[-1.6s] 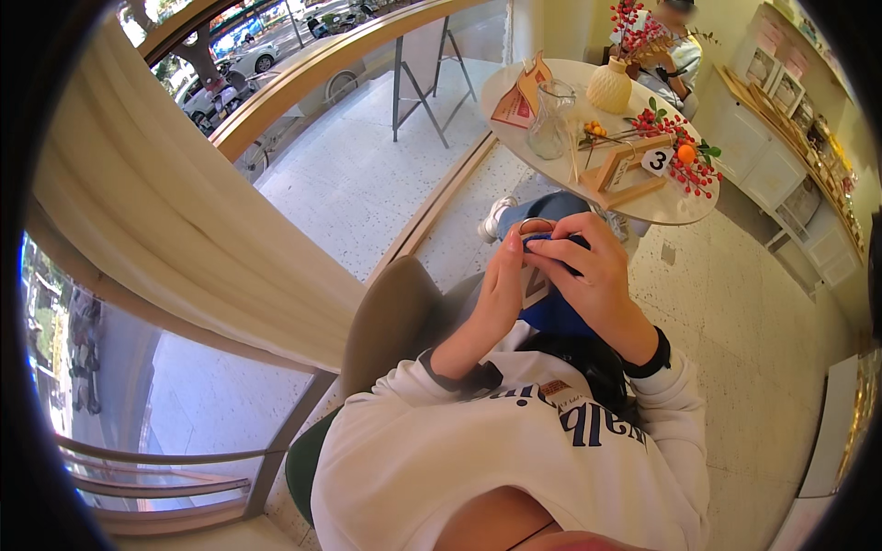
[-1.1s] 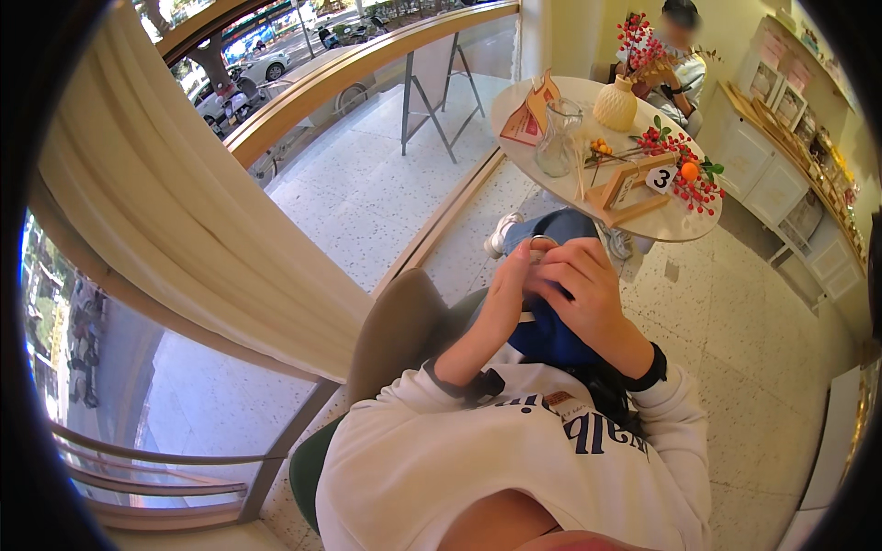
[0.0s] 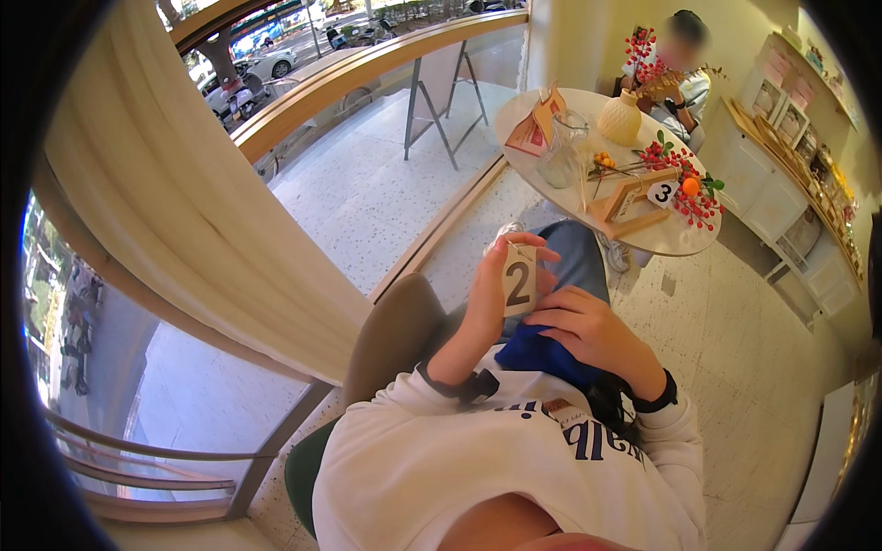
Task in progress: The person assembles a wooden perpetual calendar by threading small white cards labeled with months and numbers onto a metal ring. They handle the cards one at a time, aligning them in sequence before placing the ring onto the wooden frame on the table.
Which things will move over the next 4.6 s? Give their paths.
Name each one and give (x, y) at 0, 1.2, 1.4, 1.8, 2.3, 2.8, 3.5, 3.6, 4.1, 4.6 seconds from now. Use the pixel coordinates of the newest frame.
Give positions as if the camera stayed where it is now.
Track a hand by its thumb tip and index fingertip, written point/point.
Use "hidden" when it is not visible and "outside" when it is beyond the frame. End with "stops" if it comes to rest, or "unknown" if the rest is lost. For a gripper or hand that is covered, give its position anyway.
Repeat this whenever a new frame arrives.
white number cards on a metal ring: (520, 280) (555, 297) (558, 299) (565, 301) (570, 298) (550, 309) (558, 336) (559, 341) (545, 299) (539, 271)
blue cloth: (543, 353) (570, 358) (575, 363) (582, 358) (587, 348) (620, 327) (630, 312) (627, 310) (580, 285) (533, 282)
left hand: (503, 238)/(538, 243) (526, 244)/(567, 263) (533, 251)/(569, 271) (534, 252)/(570, 268) (536, 253)/(571, 267) (545, 256)/(577, 279) (574, 288)/(600, 293) (573, 285)/(601, 302) (526, 248)/(561, 255) (513, 247)/(545, 255)
right hand: (548, 329)/(538, 317) (561, 345)/(573, 294) (563, 351)/(575, 286) (575, 341)/(584, 285) (600, 306)/(596, 289) (633, 256)/(634, 249) (636, 229)/(630, 231) (628, 225)/(622, 223) (576, 276)/(584, 248) (538, 314)/(528, 303)

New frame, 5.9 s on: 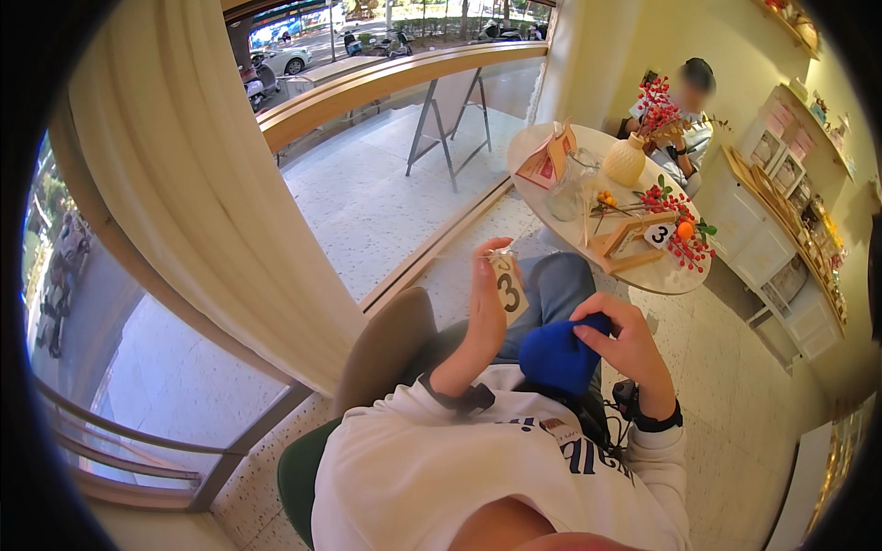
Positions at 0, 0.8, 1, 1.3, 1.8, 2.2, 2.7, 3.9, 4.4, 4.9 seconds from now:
white number cards on a metal ring: (509, 288) (529, 286) (526, 285) (527, 282) (520, 285) (508, 294) (527, 296) (530, 299) (543, 293) (539, 295)
blue cloth: (561, 353) (554, 339) (548, 346) (547, 346) (540, 358) (528, 370) (546, 355) (530, 379) (552, 359) (543, 362)
left hand: (484, 258)/(509, 243) (520, 288)/(543, 271) (508, 285)/(535, 269) (509, 285)/(536, 268) (498, 281)/(525, 264) (480, 263)/(512, 254) (511, 280)/(538, 266) (515, 276)/(541, 270) (533, 283)/(552, 289) (531, 279)/(553, 282)
right hand: (576, 332)/(576, 320) (545, 304)/(549, 290) (535, 311)/(536, 301) (538, 307)/(540, 295) (529, 324)/(530, 312) (535, 344)/(535, 333) (542, 311)/(547, 300) (533, 339)/(531, 325) (554, 309)/(555, 294) (545, 316)/(547, 302)

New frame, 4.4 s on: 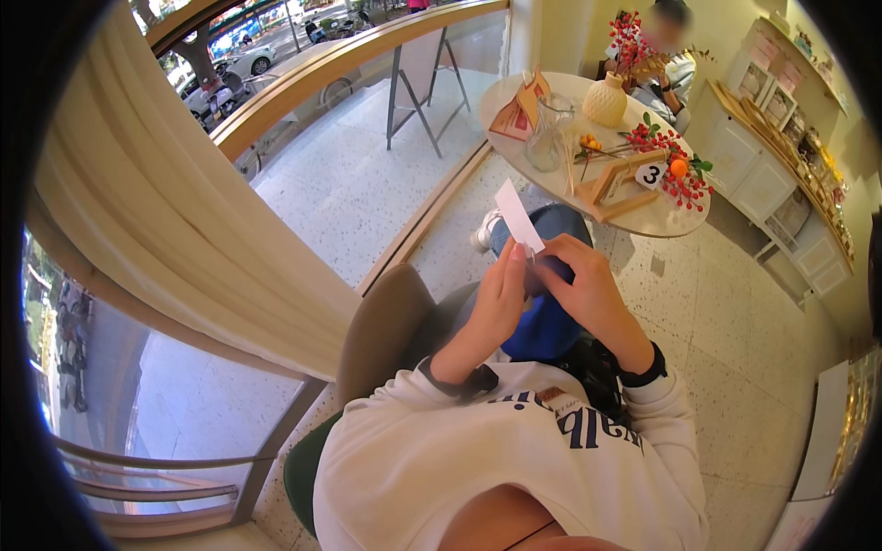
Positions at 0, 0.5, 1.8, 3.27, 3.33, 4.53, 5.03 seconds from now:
white number cards on a metal ring: (526, 255) (523, 258) (506, 262) (642, 284) (638, 285) (618, 268) (629, 282)
blue cloth: (544, 324) (537, 328) (570, 322) (653, 328) (648, 329) (650, 335) (661, 332)
left hand: (513, 246)/(537, 248) (510, 243)/(536, 241) (478, 225)/(518, 219) (649, 232)/(674, 256) (641, 232)/(663, 256) (602, 209)/(636, 228) (608, 218)/(644, 241)
right hand: (540, 270)/(539, 255) (532, 279)/(532, 264) (614, 283)/(631, 291) (655, 297)/(663, 281) (643, 300)/(651, 288) (624, 326)/(643, 307) (625, 336)/(648, 297)

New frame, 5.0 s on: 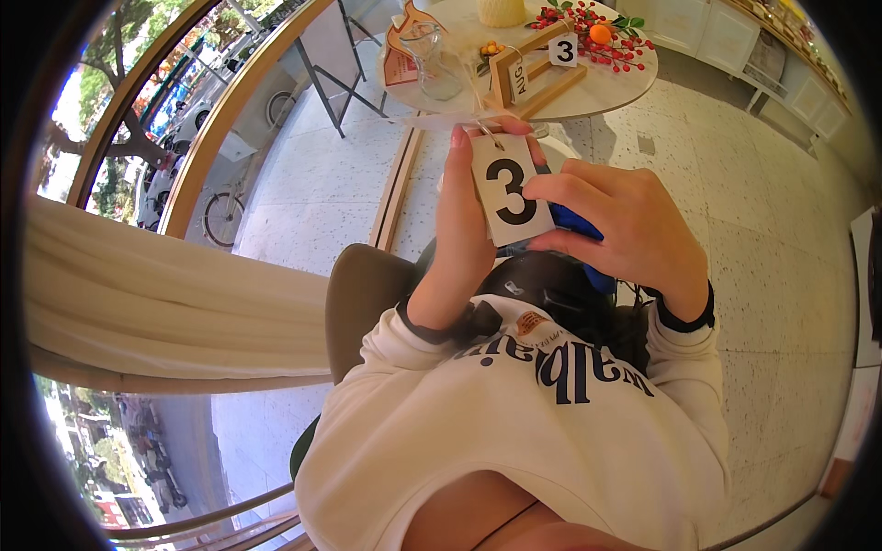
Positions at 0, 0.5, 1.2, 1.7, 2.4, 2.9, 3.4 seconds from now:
white number cards on a metal ring: (511, 186) (522, 190) (537, 236) (534, 230) (527, 209) (512, 193) (511, 185)
blue cloth: (583, 231) (602, 253) (632, 222) (634, 214) (530, 212) (533, 221) (537, 219)
left hand: (451, 128)/(520, 129) (456, 131)/(523, 133) (536, 160)/(593, 188) (534, 150)/(593, 199) (494, 144)/(537, 145) (481, 139)/(530, 134) (488, 143)/(535, 134)
right hand: (540, 249)/(539, 195) (566, 223)/(557, 191) (631, 125)/(639, 122) (637, 114)/(633, 104) (521, 185)/(517, 162) (529, 189)/(508, 165) (534, 179)/(522, 166)

